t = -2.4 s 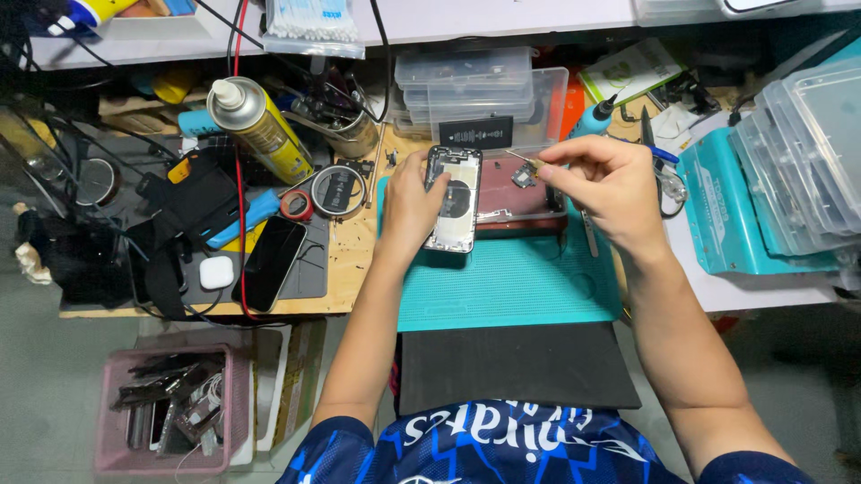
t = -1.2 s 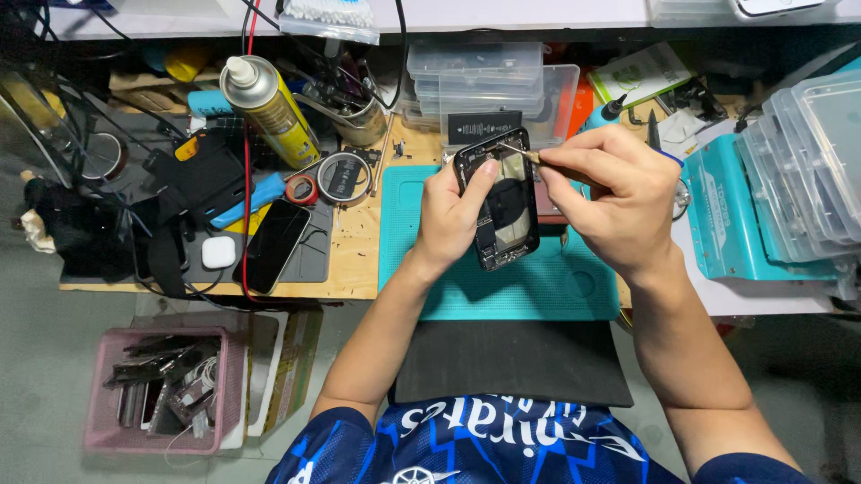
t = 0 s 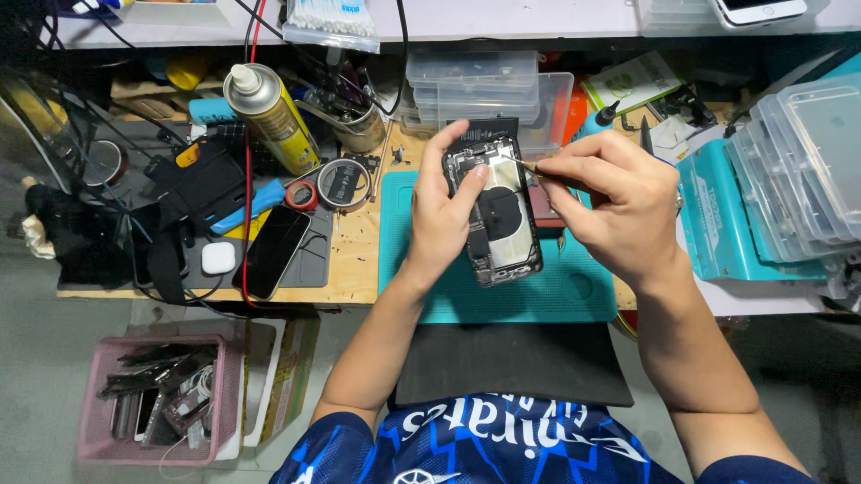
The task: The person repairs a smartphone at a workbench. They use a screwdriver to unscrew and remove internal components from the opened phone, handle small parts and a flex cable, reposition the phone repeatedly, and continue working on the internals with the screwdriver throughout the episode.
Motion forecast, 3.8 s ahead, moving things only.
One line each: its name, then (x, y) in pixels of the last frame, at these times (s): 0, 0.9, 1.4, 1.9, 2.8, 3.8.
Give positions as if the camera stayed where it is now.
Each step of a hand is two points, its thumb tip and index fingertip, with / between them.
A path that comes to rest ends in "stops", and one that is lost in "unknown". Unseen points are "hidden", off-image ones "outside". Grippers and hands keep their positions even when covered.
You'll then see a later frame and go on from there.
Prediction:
opened smartphone chassis: (494, 211) (493, 226) (491, 228) (490, 229) (486, 219) (489, 213)
left hand: (483, 167)/(469, 123) (495, 183)/(493, 177) (494, 186)/(491, 180) (493, 188)/(488, 180) (490, 183)/(464, 150) (494, 180)/(481, 153)
right hand: (547, 176)/(545, 161) (547, 193)/(536, 175) (545, 197)/(538, 180) (545, 196)/(541, 177) (541, 188)/(534, 171) (534, 186)/(537, 169)

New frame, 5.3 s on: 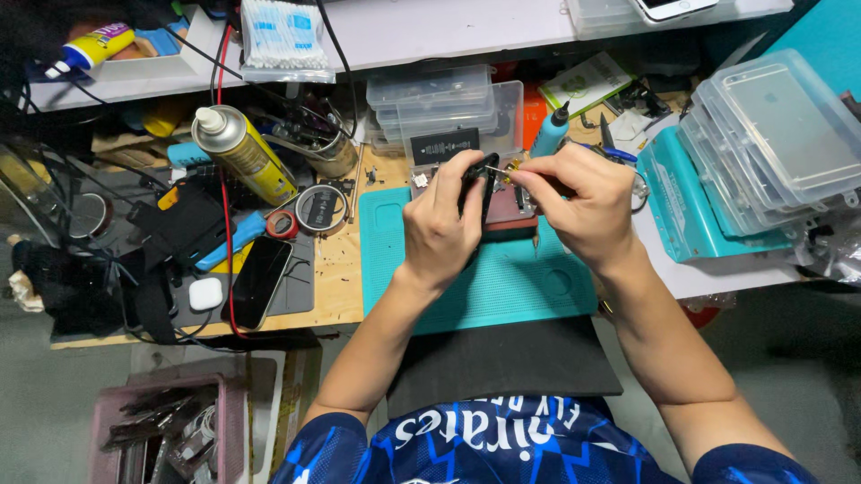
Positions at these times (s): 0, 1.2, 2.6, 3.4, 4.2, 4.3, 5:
right hand: (518, 173)/(524, 166) (502, 189)/(510, 173) (506, 184)/(512, 172) (511, 179)/(518, 170) stops

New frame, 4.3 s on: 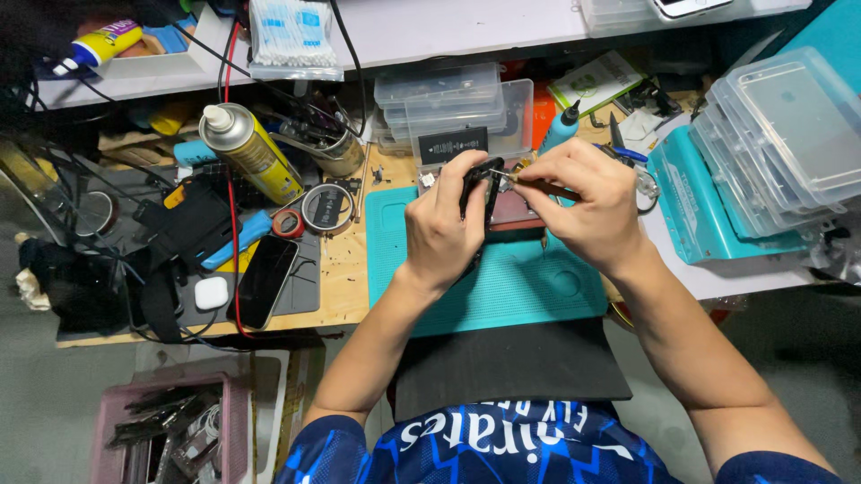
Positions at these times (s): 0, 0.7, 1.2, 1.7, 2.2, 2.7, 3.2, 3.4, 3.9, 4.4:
opened smartphone chassis: (480, 204) (475, 207) (476, 208) (473, 204) (474, 200) (475, 222) (495, 221) (501, 214) (502, 202) (512, 212)
brass precision screwdriver: (542, 186) (538, 181) (537, 177) (533, 174) (535, 172) (549, 137) (553, 157) (564, 163) (569, 178) (564, 156)
left hand: (483, 180)/(478, 151) (479, 176)/(470, 141) (480, 174)/(471, 140) (476, 170)/(466, 135) (476, 167)/(466, 131) (473, 177)/(464, 147) (498, 186)/(491, 166) (500, 192)/(496, 177) (490, 200)/(486, 187) (485, 181)/(492, 163)
right hand: (522, 182)/(525, 171) (524, 181)/(521, 171) (524, 176)/(521, 169) (515, 172)/(517, 161) (515, 170)/(517, 160) (548, 138)/(545, 137) (517, 174)/(518, 167) (524, 184)/(525, 175) (520, 206)/(524, 189) (531, 169)/(536, 178)

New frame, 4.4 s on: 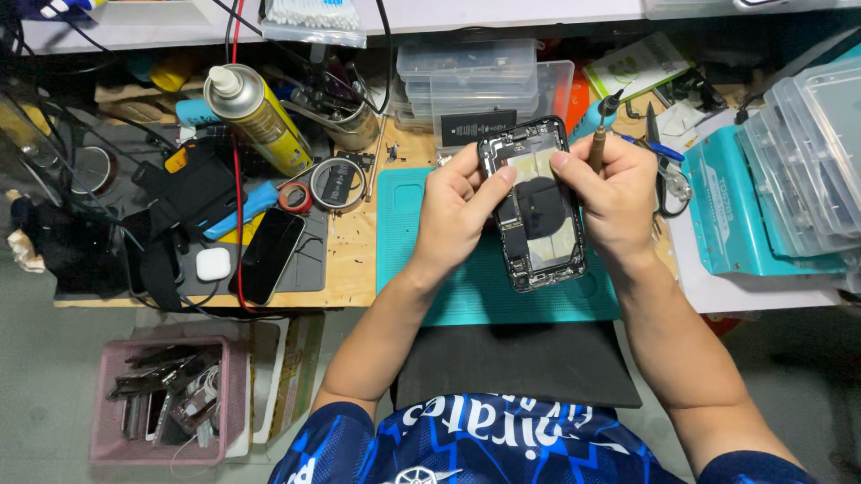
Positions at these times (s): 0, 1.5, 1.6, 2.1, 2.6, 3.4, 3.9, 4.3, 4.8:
opened smartphone chassis: (533, 204) (516, 195) (519, 195) (524, 189) (528, 181) (525, 182) (520, 179) (513, 177) (417, 154)
brass precision screwdriver: (596, 148) (578, 156) (580, 156) (586, 147) (592, 144) (591, 146) (596, 144) (616, 120) (593, 147)
left hand: (509, 170)/(518, 150) (499, 149)/(513, 143) (501, 148)/(515, 144) (500, 152)/(516, 148) (506, 171)/(517, 152) (500, 184)/(512, 175) (494, 176)/(507, 165) (484, 167)/(497, 151) (409, 164)/(407, 122)
right hand: (558, 159)/(562, 169) (544, 159)/(552, 173) (545, 158)/(552, 172) (549, 151)/(555, 165) (556, 144)/(563, 160) (557, 151)/(563, 160) (558, 150)/(558, 144) (584, 125)/(573, 120) (573, 148)/(561, 134)

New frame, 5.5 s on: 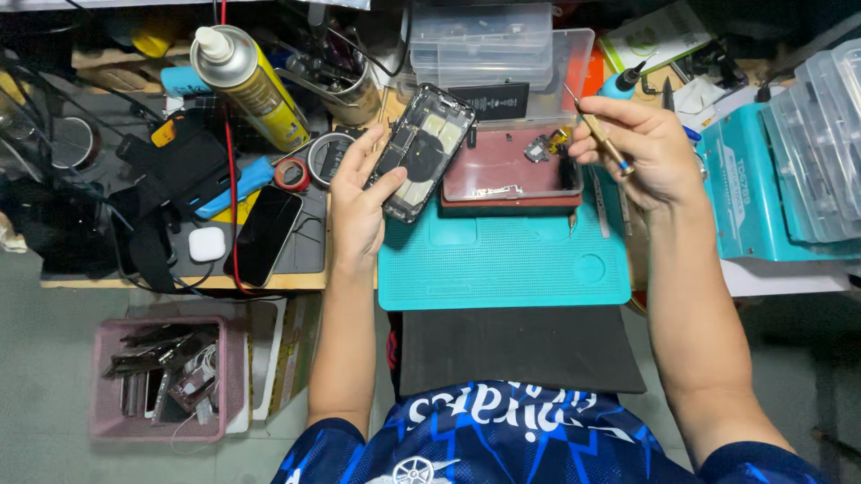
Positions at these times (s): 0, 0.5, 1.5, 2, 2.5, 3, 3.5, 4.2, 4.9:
opened smartphone chassis: (421, 152) (417, 145) (481, 179) (475, 162) (463, 163) (450, 154) (405, 142) (355, 159) (374, 155)
brass precision screwdriver: (601, 137) (603, 103) (557, 132) (544, 134) (537, 142) (554, 124) (591, 131) (451, 136) (463, 138)
left hand: (402, 174)/(385, 131) (396, 165)/(378, 126) (460, 166)/(459, 151) (478, 158)/(473, 142) (482, 161)/(474, 149) (471, 153)/(461, 141) (410, 150)/(413, 133) (363, 169)/(367, 152) (379, 165)/(365, 140)
right hand: (593, 116)/(576, 94) (576, 95)/(568, 93) (525, 154)/(526, 150) (509, 149)/(511, 155) (503, 157)/(510, 163) (525, 131)/(521, 132) (555, 139)/(568, 126) (440, 137)/(442, 120) (448, 147)/(450, 128)

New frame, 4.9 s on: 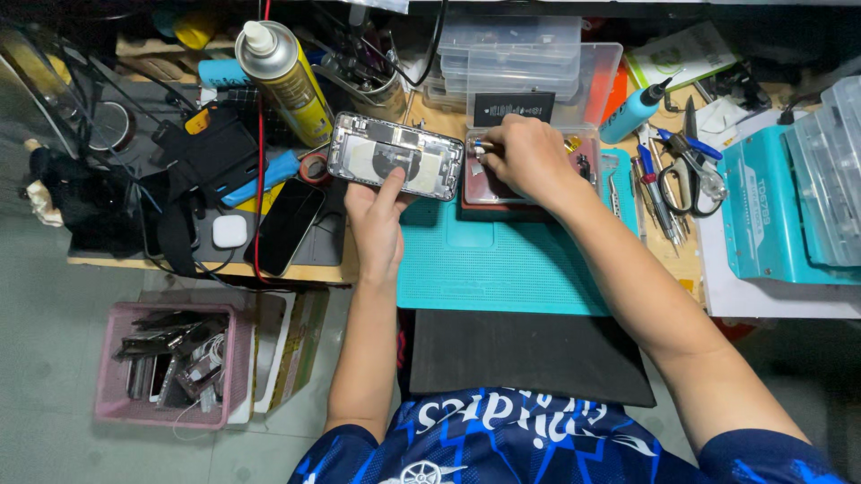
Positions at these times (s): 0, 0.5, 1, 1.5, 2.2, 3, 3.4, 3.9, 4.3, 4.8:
opened smartphone chassis: (396, 156) (398, 153) (450, 151) (492, 134) (497, 133) (480, 127) (482, 124) (477, 128) (474, 134) (468, 138)
brass precision screwdriver: (484, 144) (489, 145) (565, 121) (614, 116) (577, 140) (580, 141) (576, 142) (576, 148) (569, 152) (561, 150)
small silver metal part: (479, 152) (478, 153) (518, 149) (560, 140) (528, 152) (529, 152) (524, 153) (523, 156) (519, 160) (517, 160)
left hand: (401, 165)/(388, 141) (398, 163)/(388, 135) (447, 153)/(422, 111) (505, 158)/(444, 93) (520, 165)/(516, 153) (500, 159)/(431, 90) (496, 163)/(452, 110) (496, 158)/(495, 134) (504, 161)/(506, 145) (504, 161)/(502, 142)
right hand: (469, 152)/(472, 134) (469, 152)/(478, 134) (521, 133)/(523, 116) (572, 135)/(569, 124) (541, 154)/(542, 143) (548, 152)/(546, 146) (541, 154)/(542, 149) (541, 155)/(540, 149) (537, 160)/(535, 154) (532, 159)/(534, 156)

